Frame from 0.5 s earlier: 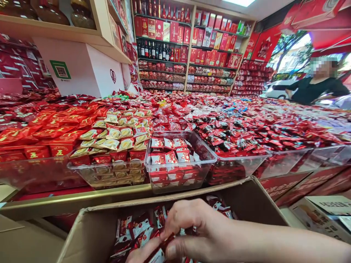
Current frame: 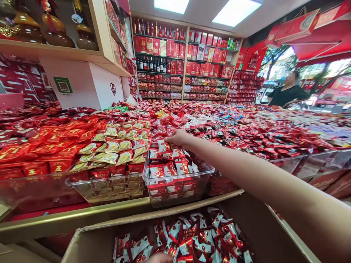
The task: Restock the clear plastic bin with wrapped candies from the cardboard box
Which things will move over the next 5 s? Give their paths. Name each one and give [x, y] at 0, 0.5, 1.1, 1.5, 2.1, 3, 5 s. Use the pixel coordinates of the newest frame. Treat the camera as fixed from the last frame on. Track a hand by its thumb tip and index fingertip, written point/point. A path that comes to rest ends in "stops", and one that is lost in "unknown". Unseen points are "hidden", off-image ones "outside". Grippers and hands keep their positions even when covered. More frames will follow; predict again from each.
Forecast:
red and white wrapped candy: [163, 145] [157, 151] [163, 153] stops
red and white wrapped candy: hidden hidden outside outside [167, 249] [169, 262] [178, 253]
right hand: [164, 139]/[167, 142] [158, 141]/[162, 145] outside/[175, 257] outside [174, 238]/[180, 244] [174, 240]/[182, 248] [190, 259]/[183, 249]

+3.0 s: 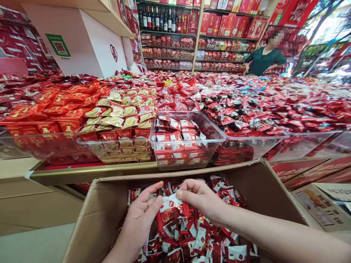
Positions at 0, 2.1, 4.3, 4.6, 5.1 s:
red and white wrapped candy: [171, 207] [179, 203] [171, 130] [163, 132] [163, 135]
left hand: [164, 195]/[162, 181] [176, 210]/[175, 216] [170, 207]/[173, 208] [170, 209]/[173, 210] [169, 210]/[172, 212]
right hand: [177, 193]/[183, 199] [191, 207]/[185, 200] [178, 138]/[176, 129] [172, 142]/[173, 136] [168, 138]/[171, 131]

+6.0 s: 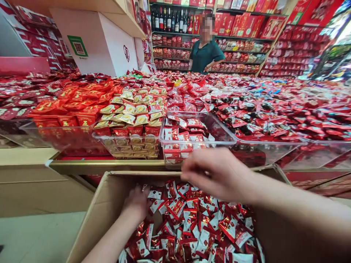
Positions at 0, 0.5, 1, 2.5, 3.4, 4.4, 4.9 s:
red and white wrapped candy: [154, 194] [178, 194] [183, 196] [191, 115] [198, 119] [193, 118] [199, 118]
left hand: [147, 200]/[150, 189] [172, 198]/[174, 195] [165, 189]/[168, 183] unknown
right hand: [186, 174]/[185, 176] [185, 187]/[184, 200] [186, 192]/[187, 196] [200, 109]/[202, 108] [212, 125]/[213, 130] [207, 116]/[206, 119] unknown

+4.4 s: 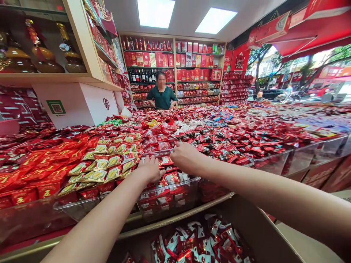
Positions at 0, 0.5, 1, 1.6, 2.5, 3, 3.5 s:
red and white wrapped candy: hidden hidden hidden outside outside outside [151, 222]
left hand: [165, 170]/[159, 161] [179, 207]/[191, 197] [147, 262]/[154, 252] outside/[178, 259] unknown

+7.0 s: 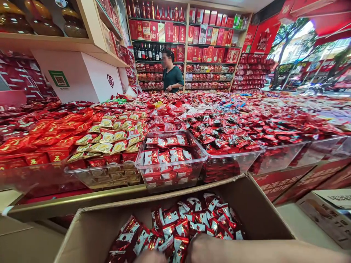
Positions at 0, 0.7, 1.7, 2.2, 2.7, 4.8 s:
red and white wrapped candy: hidden [175, 238] [166, 238] [167, 237] [160, 233] [187, 146]
left hand: [168, 237]/[169, 236] [171, 239]/[168, 227] unknown
right hand: outside [176, 232]/[180, 235] [174, 259]/[181, 245] [175, 252]/[178, 241] [173, 237]/[177, 237] unknown

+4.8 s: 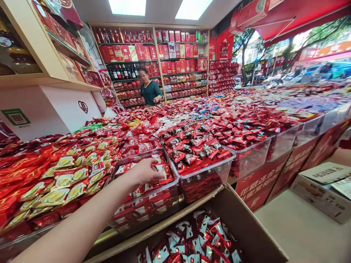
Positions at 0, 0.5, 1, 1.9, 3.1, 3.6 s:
left hand: [165, 175]/[160, 163] [163, 177]/[163, 173] [157, 173]/[158, 167] outside outside outside

